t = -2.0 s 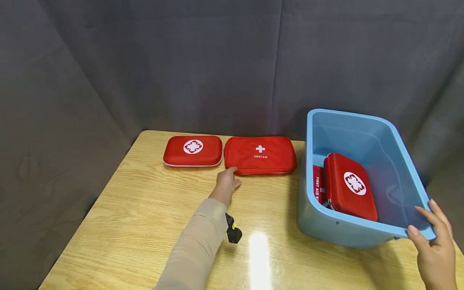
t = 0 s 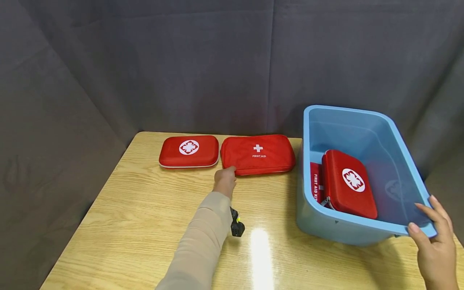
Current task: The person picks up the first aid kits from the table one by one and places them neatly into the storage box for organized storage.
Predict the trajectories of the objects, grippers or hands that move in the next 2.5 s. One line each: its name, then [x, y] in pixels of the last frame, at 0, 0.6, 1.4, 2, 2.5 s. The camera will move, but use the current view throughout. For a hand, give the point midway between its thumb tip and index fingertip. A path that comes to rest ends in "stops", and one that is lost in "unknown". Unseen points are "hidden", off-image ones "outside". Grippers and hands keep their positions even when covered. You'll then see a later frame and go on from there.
red soft first aid pouch with white cross: [258, 155] [259, 153] [249, 149] [248, 149] [242, 145]
left hand: [233, 168] [234, 165] [226, 153] [225, 150] [216, 147]

